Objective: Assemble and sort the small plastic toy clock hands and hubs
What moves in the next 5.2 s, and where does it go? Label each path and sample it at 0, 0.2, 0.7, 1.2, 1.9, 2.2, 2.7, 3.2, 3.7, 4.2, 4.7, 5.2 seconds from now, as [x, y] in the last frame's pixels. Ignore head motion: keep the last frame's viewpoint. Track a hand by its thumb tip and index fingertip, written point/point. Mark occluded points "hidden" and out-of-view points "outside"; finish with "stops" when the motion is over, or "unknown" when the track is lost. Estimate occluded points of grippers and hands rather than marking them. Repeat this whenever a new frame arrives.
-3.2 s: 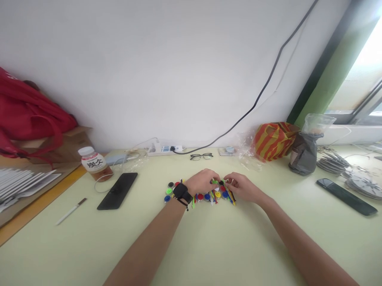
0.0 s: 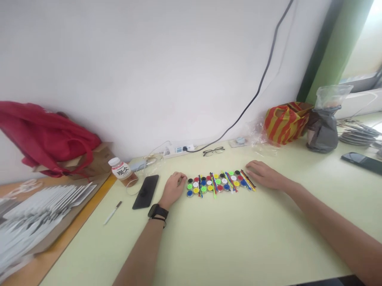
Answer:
blue round plastic hub: [243, 183] [243, 183] [243, 183] [243, 183] [243, 183] [243, 183] [243, 183] [243, 183] [244, 181] [227, 191] [225, 204] [225, 205]
left hand: [185, 177]/[187, 180] [185, 177]/[187, 179] [185, 177]/[187, 179] [186, 176]/[187, 179] [185, 178]/[184, 170] [187, 179]/[185, 169] [187, 179]/[186, 171] [187, 179]/[186, 171] [187, 179]/[186, 171] [194, 171]/[195, 170] [222, 212]/[221, 198] [226, 210]/[228, 205]
right hand: [248, 172]/[245, 170] [248, 171]/[246, 170] [249, 172]/[246, 170] [249, 172]/[246, 170] [250, 171]/[245, 162] [249, 171]/[245, 160] [248, 171]/[243, 164] [246, 174]/[246, 177] [244, 183]/[244, 183] [232, 195]/[230, 196] [246, 184]/[256, 186] [251, 184]/[253, 187]

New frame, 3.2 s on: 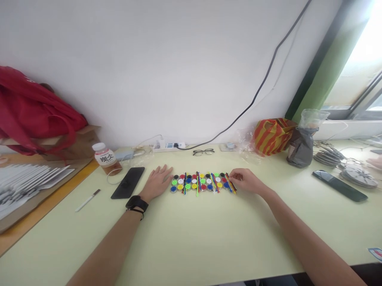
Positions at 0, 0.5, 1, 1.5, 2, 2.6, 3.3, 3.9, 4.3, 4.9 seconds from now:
blue round plastic hub: [226, 185] [227, 185] [209, 192] [205, 204] stops
blue plastic clock hand: [229, 183] hidden hidden hidden hidden hidden hidden [238, 178] hidden hidden
left hand: [172, 176]/[173, 168] [173, 176]/[173, 168] [180, 169]/[182, 168] [201, 211]/[203, 198] [205, 210]/[208, 205] stops
right hand: [230, 179]/[230, 181] [226, 186]/[226, 187] [213, 196]/[212, 196] [228, 188]/[236, 191] [233, 188]/[234, 191] [235, 187]/[234, 189] [236, 181]/[232, 183] [238, 180]/[231, 180] [241, 179]/[231, 179] [237, 179]/[234, 182]

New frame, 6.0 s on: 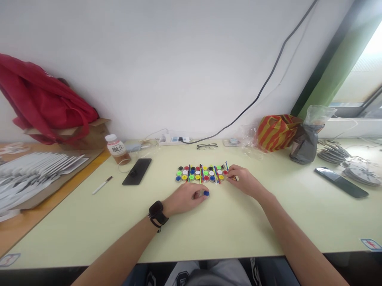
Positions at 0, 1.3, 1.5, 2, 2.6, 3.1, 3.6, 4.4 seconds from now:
blue plastic clock hand: [227, 167] [206, 190] [206, 191] [209, 194] stops
left hand: [206, 197]/[209, 195] [202, 192]/[207, 193] [206, 193]/[210, 194] [209, 201]/[209, 202] [200, 182]/[202, 182] [198, 179]/[199, 180] [198, 181]/[200, 182] [199, 180]/[201, 176]
right hand: [229, 179]/[229, 184] [216, 194]/[217, 196] [217, 192]/[218, 196] [214, 197]/[216, 198] [215, 184]/[214, 172] [216, 180]/[229, 199] [236, 168]/[235, 170] [227, 167]/[222, 165]

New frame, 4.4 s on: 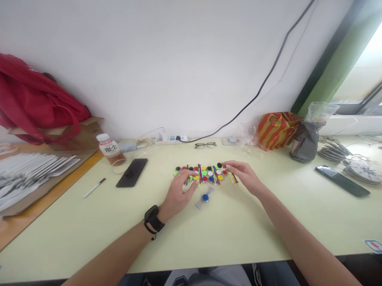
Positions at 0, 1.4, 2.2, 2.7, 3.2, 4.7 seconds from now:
black round plastic hub: [220, 165] [199, 184] [196, 181] [202, 186] [204, 187] [204, 184]
black plastic clock hand: hidden [236, 174] [239, 164] [223, 169] [201, 189] [202, 184]
left hand: [197, 181]/[199, 177] [203, 188]/[202, 183] [202, 185]/[200, 179] [205, 190]/[205, 183] [208, 195]/[208, 185] [204, 188]/[202, 182]
right hand: [226, 167]/[221, 166] [240, 172]/[238, 173] [241, 164]/[241, 166] [224, 171]/[224, 174] [210, 190]/[208, 186] [214, 184]/[211, 167]

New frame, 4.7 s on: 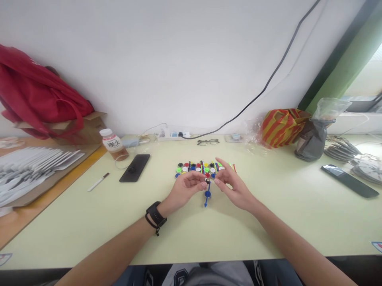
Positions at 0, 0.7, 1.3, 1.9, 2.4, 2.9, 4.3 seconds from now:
blue round plastic hub: [208, 194] [208, 194] [218, 206] [220, 182] [217, 187] [254, 158] [258, 165]
black round plastic hub: [207, 180] [201, 181] [200, 176] [207, 185] [213, 188] [249, 162] hidden
blue plastic clock hand: [208, 195] [208, 195] [216, 207] [221, 184] [219, 188] [255, 158] [259, 165]
black plastic clock hand: [205, 180] [201, 180] [197, 177] [208, 187] [215, 190] [251, 164] [257, 166]
left hand: [207, 185]/[205, 179] [203, 180]/[196, 182] [200, 177]/[200, 170] [207, 190]/[207, 185] [209, 192]/[211, 184] [206, 191]/[211, 185] [208, 200]/[212, 202]
right hand: [217, 181]/[214, 164] [222, 174]/[226, 194] [216, 212]/[217, 203] [217, 175]/[215, 184] [213, 184]/[212, 186] [248, 161]/[247, 163] [238, 171]/[237, 174]

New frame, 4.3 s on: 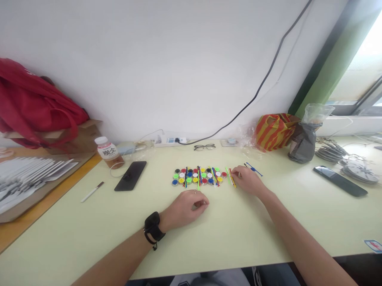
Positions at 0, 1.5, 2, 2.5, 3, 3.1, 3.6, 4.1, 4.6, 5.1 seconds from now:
red round plastic hub: [224, 175] [225, 174] [217, 177] [200, 193] [199, 193] [201, 193] [199, 188] [202, 190] [202, 191] [203, 194]
left hand: [206, 206]/[209, 208] [204, 205]/[208, 207] [209, 202]/[207, 182] [209, 201]/[205, 197] [208, 200]/[208, 191] [209, 199]/[209, 192] [206, 194]/[206, 184] [208, 194]/[211, 186] [208, 195]/[210, 187] [207, 197]/[205, 197]
right hand: [235, 176]/[234, 178] [227, 175]/[224, 176] [220, 178]/[218, 178] [219, 179]/[212, 176] [219, 175]/[217, 180] [221, 175]/[217, 178] [215, 182]/[213, 176] [207, 193]/[208, 192] [208, 191]/[208, 190] [208, 195]/[205, 190]

